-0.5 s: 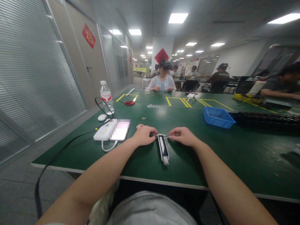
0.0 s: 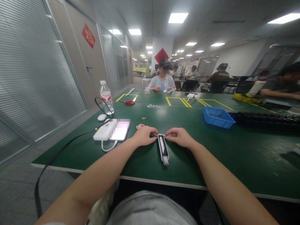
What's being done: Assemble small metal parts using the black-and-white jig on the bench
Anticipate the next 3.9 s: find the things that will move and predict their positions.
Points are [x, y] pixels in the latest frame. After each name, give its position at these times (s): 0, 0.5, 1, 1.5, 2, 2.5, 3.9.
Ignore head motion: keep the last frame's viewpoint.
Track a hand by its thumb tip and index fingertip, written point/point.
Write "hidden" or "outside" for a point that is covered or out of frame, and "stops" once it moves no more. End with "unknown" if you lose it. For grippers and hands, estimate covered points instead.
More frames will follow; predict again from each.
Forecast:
left hand: [157, 138]/[158, 136] [157, 138]/[158, 136] [156, 137]/[158, 136] [156, 137]/[158, 136] [156, 137]/[158, 136] [157, 137]/[158, 136] [148, 134]/[157, 128]

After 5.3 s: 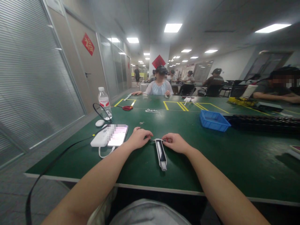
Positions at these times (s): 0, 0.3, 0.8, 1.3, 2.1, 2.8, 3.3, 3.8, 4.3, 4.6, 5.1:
left hand: [149, 138]/[152, 137] [149, 137]/[153, 136] [150, 139]/[154, 138] [152, 140]/[155, 138] [151, 140]/[155, 139] [150, 140]/[155, 140] [150, 139]/[155, 140] [151, 138]/[154, 139] [153, 140]/[155, 140] stops

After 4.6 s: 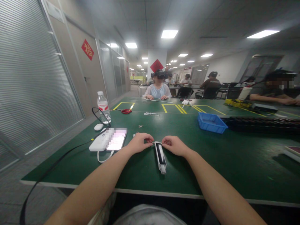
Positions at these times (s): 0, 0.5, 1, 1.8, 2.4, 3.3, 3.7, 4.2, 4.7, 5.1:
left hand: [152, 145]/[153, 143] [153, 145]/[154, 143] [153, 146]/[154, 141] [145, 143]/[153, 133] [148, 143]/[153, 138] [155, 141]/[156, 136] [156, 140]/[155, 135] [157, 140]/[156, 135] [150, 142]/[153, 139] [151, 145]/[154, 142]
right hand: [163, 145]/[162, 146] [162, 145]/[162, 146] [162, 145]/[162, 146] [165, 146]/[162, 145] [164, 146]/[161, 145] [160, 141]/[160, 140] [158, 143]/[159, 141] [159, 141]/[158, 141] [164, 144]/[163, 142] [164, 145]/[163, 144]

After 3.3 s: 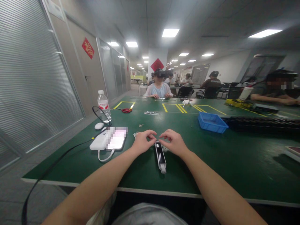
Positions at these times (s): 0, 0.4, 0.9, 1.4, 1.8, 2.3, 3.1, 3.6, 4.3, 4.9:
left hand: [155, 140]/[156, 136] [157, 139]/[156, 134] [158, 139]/[156, 134] [150, 141]/[153, 139] [152, 144]/[155, 141] stops
right hand: [161, 141]/[160, 139] [158, 142]/[159, 140] [159, 141]/[159, 140] [164, 144]/[164, 142] stops

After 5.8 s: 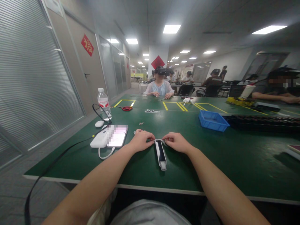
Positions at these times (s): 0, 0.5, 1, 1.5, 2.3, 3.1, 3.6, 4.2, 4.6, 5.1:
left hand: [154, 142]/[154, 141] [154, 142]/[154, 141] [154, 142]/[155, 141] [154, 142]/[155, 141] [154, 142]/[155, 141] [142, 134]/[146, 127] [145, 135]/[145, 133] [146, 137]/[149, 137] [148, 137]/[150, 136] [151, 139]/[153, 138]

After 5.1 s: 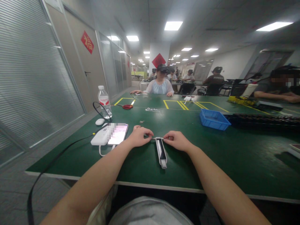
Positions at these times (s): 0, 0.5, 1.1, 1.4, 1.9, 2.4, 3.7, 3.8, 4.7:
small metal fitting: hidden hidden [141, 131] [141, 132] [146, 135] [146, 138] [149, 139] stops
left hand: [151, 137]/[153, 136] [146, 134]/[148, 131] [142, 133]/[139, 134] [141, 135]/[139, 136] [145, 138]/[144, 138] [149, 142]/[148, 139] [152, 145]/[152, 139] [152, 145]/[152, 139] [153, 142]/[152, 138]

